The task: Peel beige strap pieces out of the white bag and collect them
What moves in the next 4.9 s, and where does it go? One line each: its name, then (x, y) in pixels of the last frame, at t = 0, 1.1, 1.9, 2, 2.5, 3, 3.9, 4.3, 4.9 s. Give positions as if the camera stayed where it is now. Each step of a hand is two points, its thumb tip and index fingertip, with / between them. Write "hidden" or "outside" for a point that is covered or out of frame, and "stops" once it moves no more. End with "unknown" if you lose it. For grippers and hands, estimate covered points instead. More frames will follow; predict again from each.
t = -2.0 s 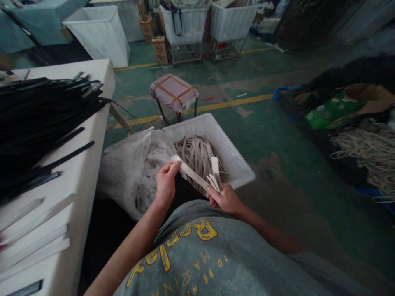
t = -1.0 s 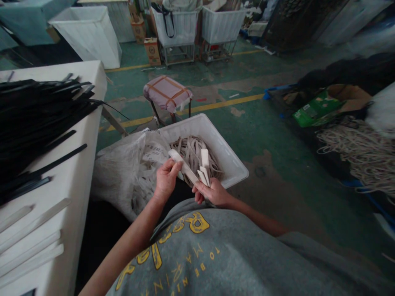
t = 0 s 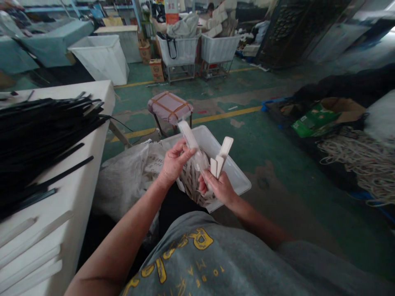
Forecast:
bunch of beige straps: (217, 164) (215, 179) (228, 186) (250, 193) (248, 177) (151, 165) (154, 180) (174, 171) (219, 146)
left hand: (197, 151)/(188, 160) (190, 185)/(183, 192) (187, 179)/(199, 188) (184, 174)/(195, 178) (132, 153)/(136, 149) (147, 196)/(157, 190) (154, 205)/(160, 208) (173, 198)/(178, 204) (162, 200)/(163, 194)
right hand: (202, 171)/(200, 182) (204, 184)/(199, 189) (208, 194)/(207, 200) (230, 205)/(227, 213) (237, 178)/(234, 186) (135, 178)/(138, 185) (144, 193)/(156, 190) (163, 183)/(177, 187) (211, 147)/(213, 149)

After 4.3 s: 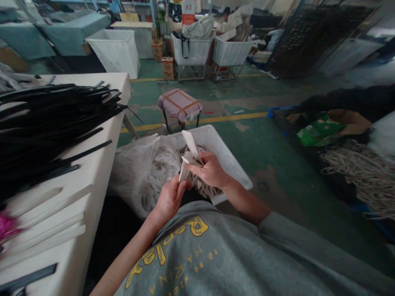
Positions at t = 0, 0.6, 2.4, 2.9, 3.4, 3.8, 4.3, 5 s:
bunch of beige straps: (191, 156) (233, 138) (163, 147) (167, 139) (195, 128) (167, 166) (166, 174) (163, 173)
clear plastic sleeve: hidden hidden (144, 157) (152, 157) (163, 142) (144, 167) (158, 192) (129, 189)
left hand: (187, 181)/(189, 188) (172, 185)/(172, 181) unknown
right hand: (183, 163)/(194, 170) (226, 137)/(227, 141) (154, 161)/(157, 165) (151, 156)/(160, 158) (180, 125)/(185, 130) (155, 177)/(158, 178) (162, 182)/(154, 186) (165, 176)/(162, 186)

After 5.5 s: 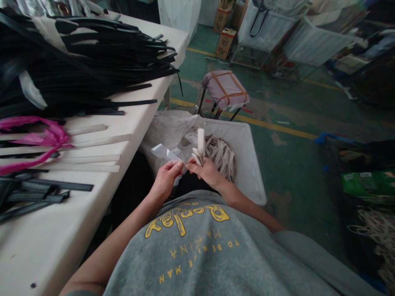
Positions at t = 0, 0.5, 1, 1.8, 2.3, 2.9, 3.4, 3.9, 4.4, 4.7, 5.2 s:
bunch of beige straps: (199, 153) (192, 154) (193, 170) (184, 176) (187, 175) (239, 171) (256, 172) (251, 168) (238, 167) (237, 164) (231, 166)
clear plastic sleeve: (167, 155) (168, 154) (160, 151) (158, 148) (171, 147) (227, 139) (250, 128) (249, 146) (236, 151) (236, 153) (227, 148)
left hand: (184, 162)/(182, 166) (185, 163)/(186, 164) (172, 155)/(170, 161) (171, 154)/(170, 159) (183, 163)/(179, 167) (236, 147)/(225, 151) (258, 140)/(245, 142) (252, 162)/(242, 163) (242, 160)/(232, 161) (239, 163)/(231, 164) (231, 156)/(223, 157)
right hand: (186, 166)/(189, 168) (184, 163)/(188, 169) (188, 180)/(191, 199) (179, 185)/(186, 202) (180, 183)/(185, 201) (238, 178)/(226, 184) (255, 182)/(244, 187) (249, 178)/(241, 186) (237, 173)/(229, 179) (235, 172)/(227, 178) (230, 171)/(222, 176)

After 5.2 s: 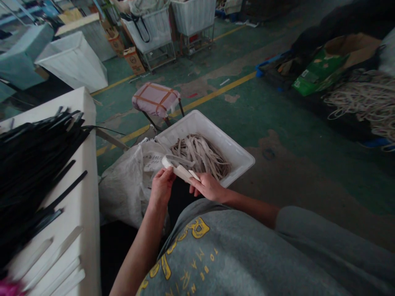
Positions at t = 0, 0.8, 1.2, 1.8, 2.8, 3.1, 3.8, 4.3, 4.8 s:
bunch of beige straps: (185, 173) (182, 168) (181, 168) (182, 168) (192, 172) (207, 180) (172, 187) (136, 195) (136, 198)
left hand: (175, 168)/(173, 171) (181, 172)/(181, 177) (179, 171)/(178, 175) (179, 171)/(178, 177) (177, 170)/(195, 179) (176, 157)/(182, 156) (92, 189)/(110, 175) (121, 205)/(136, 188) (137, 207)/(150, 215)
right hand: (187, 178)/(187, 186) (182, 173)/(182, 182) (185, 176)/(185, 185) (182, 174)/(182, 182) (183, 181)/(188, 187) (207, 187)/(211, 194) unknown

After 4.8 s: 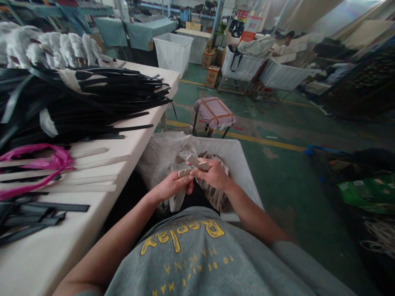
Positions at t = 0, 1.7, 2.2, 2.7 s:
bunch of beige straps: (191, 169) (239, 177) (238, 176) (247, 181)
left hand: (193, 175)/(191, 188) (215, 196)/(216, 200) (220, 191)/(215, 185) (213, 195)/(211, 197)
right hand: (191, 172)/(191, 169) (243, 174)/(243, 179) (243, 172)/(241, 177) (255, 178)/(255, 182)

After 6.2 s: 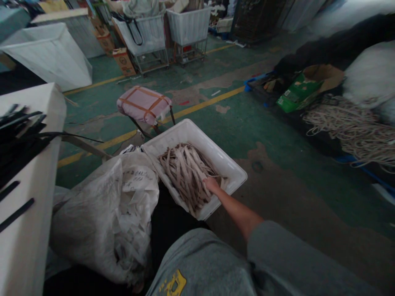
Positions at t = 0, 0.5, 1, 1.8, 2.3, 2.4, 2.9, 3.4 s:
beige strap: hidden (209, 177) (153, 181) (107, 227) (112, 242) (117, 240) (126, 228) (156, 233)
clear plastic sleeve: hidden hidden hidden (117, 249) (116, 252) (122, 249) (136, 245) (133, 221)
right hand: (200, 181)/(202, 180) (206, 177)/(206, 183) (149, 187)/(149, 192) (99, 243)/(112, 241) (109, 256)/(121, 250) (116, 251)/(126, 248) (122, 237)/(131, 238) (157, 236)/(165, 243)

